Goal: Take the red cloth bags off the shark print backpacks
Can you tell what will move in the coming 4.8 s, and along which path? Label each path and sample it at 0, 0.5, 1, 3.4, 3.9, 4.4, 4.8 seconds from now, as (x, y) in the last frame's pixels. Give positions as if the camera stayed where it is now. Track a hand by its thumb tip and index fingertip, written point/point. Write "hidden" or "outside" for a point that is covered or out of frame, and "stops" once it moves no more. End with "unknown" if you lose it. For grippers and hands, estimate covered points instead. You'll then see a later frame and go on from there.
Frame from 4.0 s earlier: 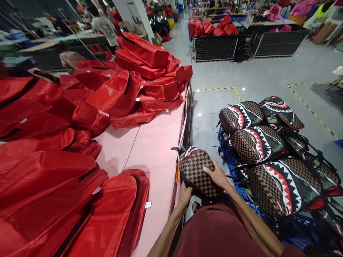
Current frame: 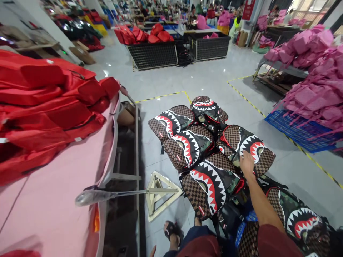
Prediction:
brown checkered shark backpack: (248, 148) (234, 159) stops
shark backpack with red lining: outside outside outside outside (122, 217) (118, 213) (118, 223)

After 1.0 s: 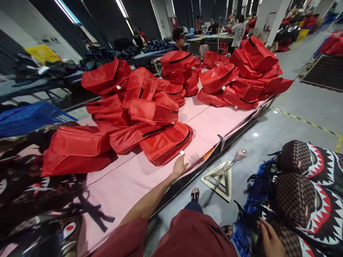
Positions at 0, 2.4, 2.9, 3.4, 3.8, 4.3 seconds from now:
shark backpack with red lining: (167, 143) (217, 172) (232, 171) (228, 162) (225, 168) (230, 168)
right hand: (261, 225)/(255, 219) (232, 173)/(232, 166) (254, 161)/(251, 162) (249, 134)/(250, 145) (250, 143)/(251, 154) (265, 159)/(259, 170)

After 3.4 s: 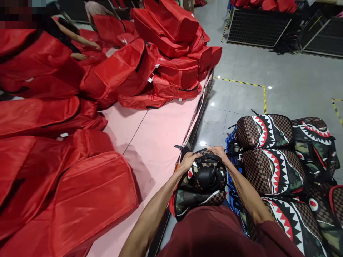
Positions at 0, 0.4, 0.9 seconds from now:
shark backpack with red lining: (199, 182) (199, 191) (205, 189)
left hand: (202, 153)/(201, 159) (204, 161)/(197, 172) (202, 162)/(196, 172)
right hand: (206, 146)/(212, 154) (211, 155)/(217, 162) (232, 170)/(230, 178)

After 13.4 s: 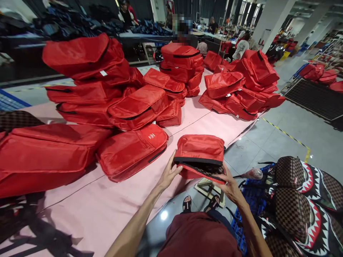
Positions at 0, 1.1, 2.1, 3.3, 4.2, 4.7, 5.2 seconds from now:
shark backpack with red lining: (199, 157) (222, 174) (253, 173) (251, 182) (249, 172) (244, 170) (237, 181)
right hand: (214, 183)/(212, 174) (233, 183)/(232, 172) (263, 154)/(262, 165) (263, 193)/(276, 189) (276, 192)/(269, 190) (265, 161)/(266, 172) (254, 166)/(254, 173)

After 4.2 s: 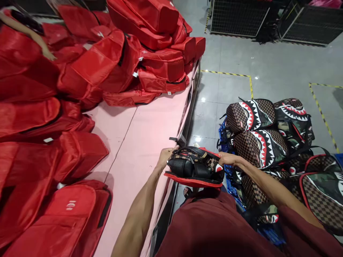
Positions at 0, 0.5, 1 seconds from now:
left hand: (181, 148)/(174, 156) (174, 159)/(173, 161) (171, 171)/(176, 172)
right hand: (222, 169)/(217, 171) (203, 144)/(211, 152) (205, 145)/(208, 151)

